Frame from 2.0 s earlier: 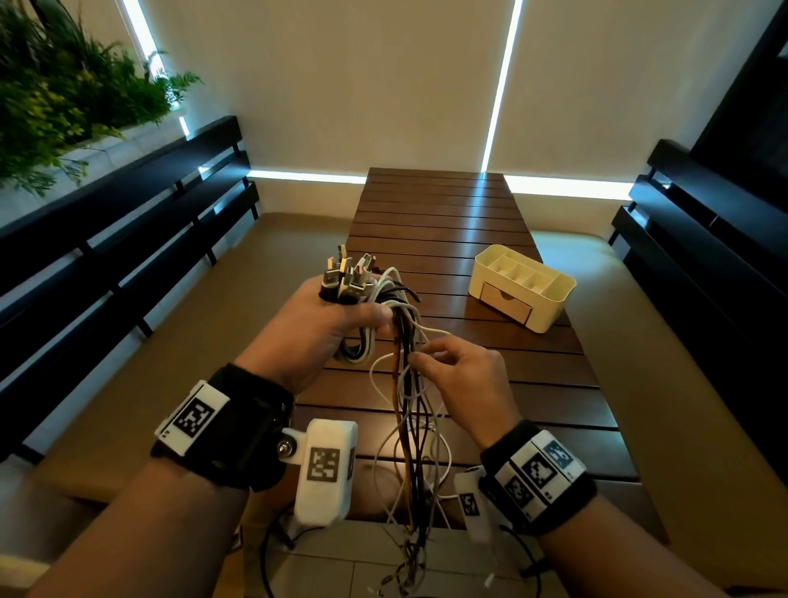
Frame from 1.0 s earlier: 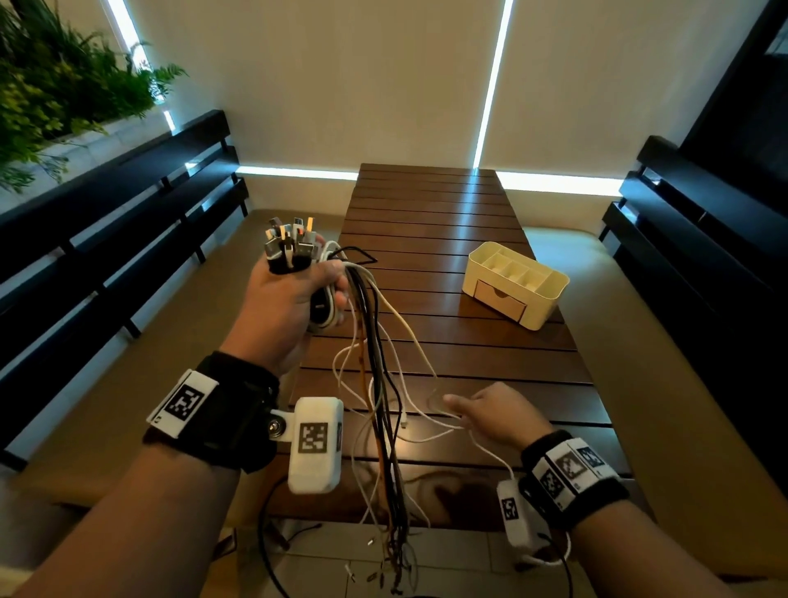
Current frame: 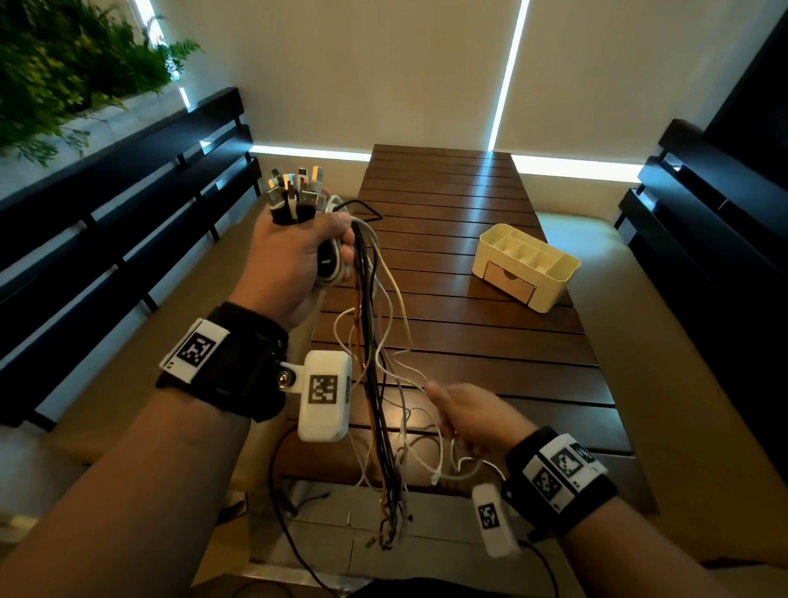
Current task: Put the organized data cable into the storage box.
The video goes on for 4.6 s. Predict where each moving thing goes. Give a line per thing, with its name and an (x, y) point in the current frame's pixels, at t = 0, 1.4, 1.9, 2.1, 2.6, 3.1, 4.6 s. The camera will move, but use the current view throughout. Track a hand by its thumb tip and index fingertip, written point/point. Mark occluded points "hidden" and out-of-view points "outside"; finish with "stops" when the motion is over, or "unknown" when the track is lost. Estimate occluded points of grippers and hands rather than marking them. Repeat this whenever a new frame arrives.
bundle of data cables: (329, 242) (345, 249) (346, 252) (348, 263) (386, 274) (385, 278) (395, 267)
left hand: (344, 216)/(334, 200) (379, 242)/(382, 213) (384, 240)/(379, 206) (377, 256)/(377, 218) (406, 277)/(414, 252) (413, 288)/(422, 234) (420, 263)/(429, 235)
right hand: (427, 379)/(434, 417) (481, 249)/(487, 241) (404, 275)/(394, 262) (419, 246)/(400, 244) (427, 222)/(382, 259) (406, 226)/(368, 244) (430, 252)/(416, 204)

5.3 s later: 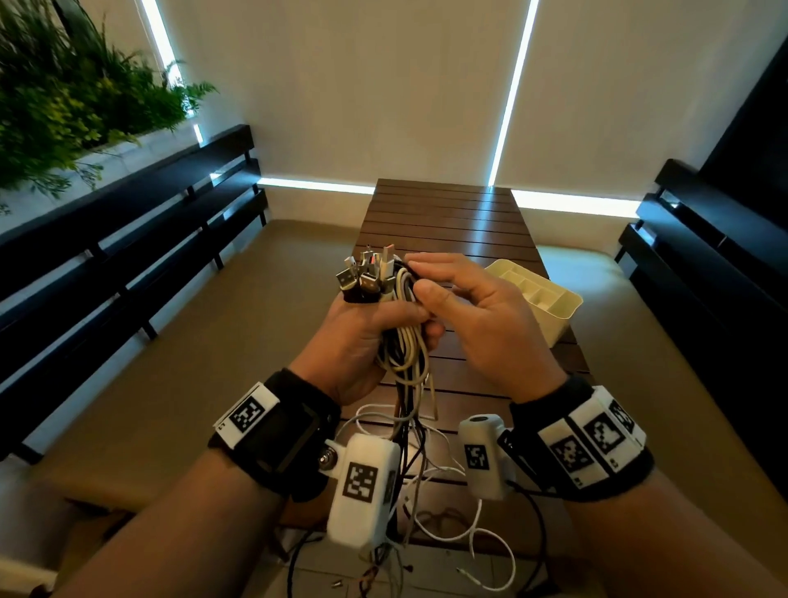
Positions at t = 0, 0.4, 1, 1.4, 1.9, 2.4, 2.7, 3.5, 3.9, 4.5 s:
bundle of data cables: (399, 313) (385, 289) (332, 297) (343, 317) (394, 349) (391, 342) (378, 330) (364, 318) (382, 334) (393, 327)
left hand: (427, 310)/(438, 294) (416, 267)/(407, 249) (366, 275)/(353, 268) (383, 302)/(372, 297) (434, 342)/(438, 325) (420, 344)/(430, 319) (409, 328)/(412, 299) (402, 322)/(398, 289) (409, 337)/(415, 310) (406, 324)/(416, 302)
right hand: (427, 282)/(412, 259) (376, 394)/(377, 371) (431, 373)/(431, 353) (433, 324)/(428, 317) (412, 333)/(416, 304) (423, 342)/(430, 304) (429, 358)/(428, 328) (421, 362)/(416, 348) (458, 277)/(431, 308) (425, 289)/(398, 314)

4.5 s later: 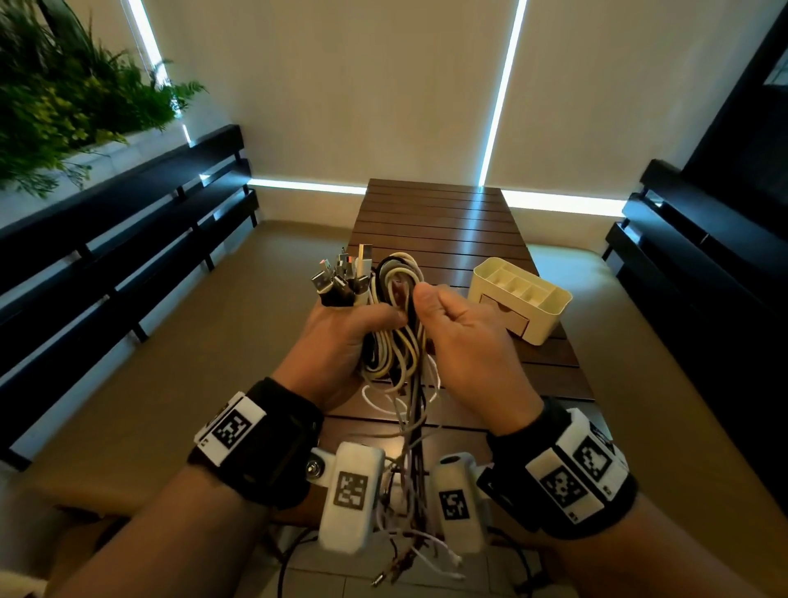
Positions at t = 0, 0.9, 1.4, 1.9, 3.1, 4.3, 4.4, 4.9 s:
bundle of data cables: (392, 321) (390, 305) (352, 282) (292, 228) (329, 265) (335, 259) (333, 260) (346, 275)
left hand: (405, 317)/(413, 296) (413, 295)/(417, 270) (372, 277)/(372, 282) (311, 215)/(309, 223) (340, 251)/(342, 260) (349, 245)/(346, 251) (347, 245)/(344, 252) (359, 264)/(364, 272)
right hand: (423, 284)/(397, 308) (410, 267)/(408, 253) (401, 364)/(382, 392) (454, 444)/(455, 432) (391, 384)/(391, 371) (355, 345)/(357, 339) (363, 353)/(368, 346) (409, 415)/(423, 312)

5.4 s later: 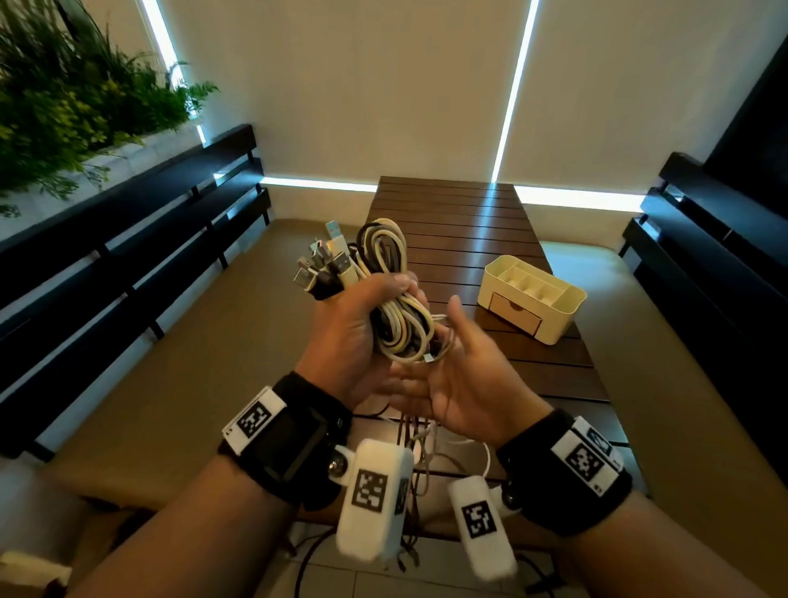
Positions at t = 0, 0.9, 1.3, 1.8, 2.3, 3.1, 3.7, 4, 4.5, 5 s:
bundle of data cables: (390, 293) (397, 346) (420, 347) (435, 351) (411, 341) (392, 356) (388, 369) (365, 347) (393, 339) (393, 322)
left hand: (412, 285)/(414, 289) (409, 332)/(409, 339) (441, 335)/(446, 330) (469, 355)/(474, 348) (437, 340)/(446, 331) (419, 344)/(429, 334) (417, 374)/(433, 346) (387, 348)/(400, 326) (413, 335)/(417, 331) (407, 318)/(416, 310)
right hand: (447, 302)/(387, 331) (444, 320)/(454, 263) (460, 294)/(449, 256) (473, 279)/(462, 233) (462, 283)/(475, 235) (408, 353)/(416, 331) (417, 353)/(407, 268) (436, 343)/(427, 322) (460, 314)/(452, 295) (457, 300)/(442, 285)

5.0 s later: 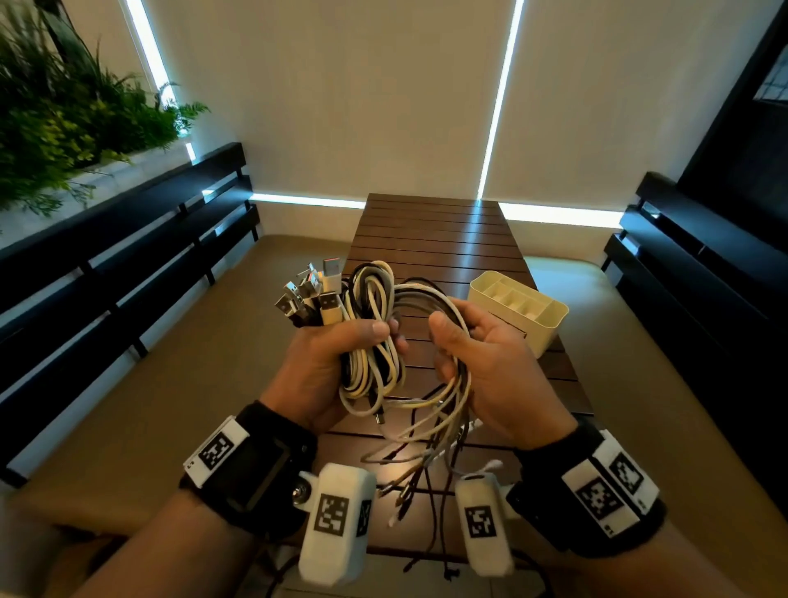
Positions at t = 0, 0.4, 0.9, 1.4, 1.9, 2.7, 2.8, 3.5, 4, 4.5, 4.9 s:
bundle of data cables: (374, 340) (389, 343) (388, 340) (401, 333) (398, 326) (402, 326) (399, 332) (379, 334) (349, 310) (356, 311) (372, 332)
left hand: (387, 337)/(398, 328) (407, 343)/(414, 329) (403, 338)/(407, 325) (416, 328)/(422, 301) (418, 320)/(423, 299) (422, 329)/(435, 305) (424, 330)/(425, 291) (401, 335)/(409, 325) (368, 308)/(379, 311) (370, 307)/(379, 305) (392, 332)/(402, 321)
right hand: (436, 318)/(423, 303) (481, 280)/(427, 313) (457, 299)/(430, 281) (446, 297)/(427, 274) (421, 296)/(412, 264) (416, 296)/(396, 273) (413, 302)/(394, 282) (391, 429)/(375, 360) (418, 444)/(414, 362) (419, 357)/(402, 363) (433, 338)/(391, 367)

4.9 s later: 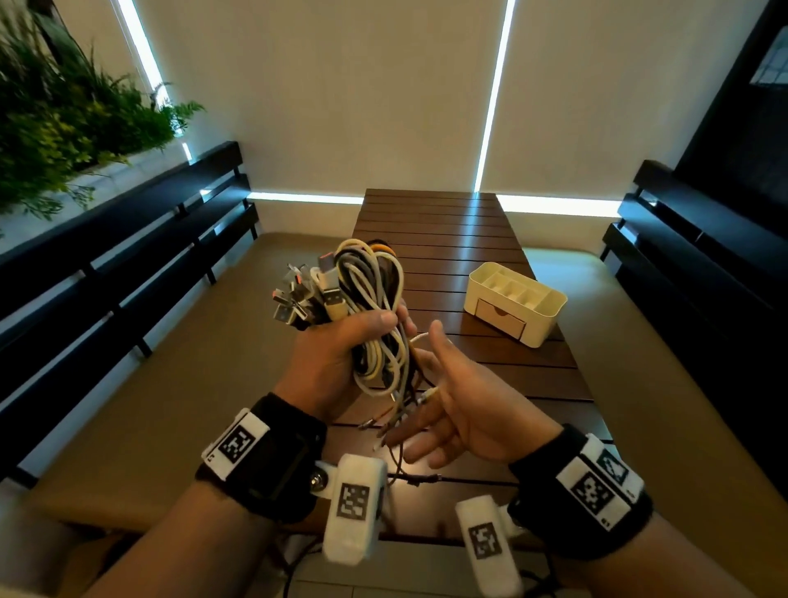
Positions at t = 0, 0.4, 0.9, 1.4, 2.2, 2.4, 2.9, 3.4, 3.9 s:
bundle of data cables: (373, 321) (339, 312) (361, 328) (376, 348) (374, 332) (370, 321) (369, 318) (304, 302) (351, 379)
left hand: (392, 320)/(402, 310) (354, 311)/(364, 307) (379, 328)/(389, 320) (394, 347)/(411, 341) (404, 334)/(418, 325) (392, 315)/(407, 304) (385, 312)/(402, 304) (325, 300)/(342, 285) (369, 392)/(403, 358)
right hand: (433, 326)/(393, 357) (489, 298)/(443, 293) (413, 325)/(367, 357) (408, 354)/(442, 292) (403, 358)/(442, 233) (373, 431)/(368, 318) (372, 402)/(380, 317) (413, 388)/(409, 369) (405, 371)/(399, 353)

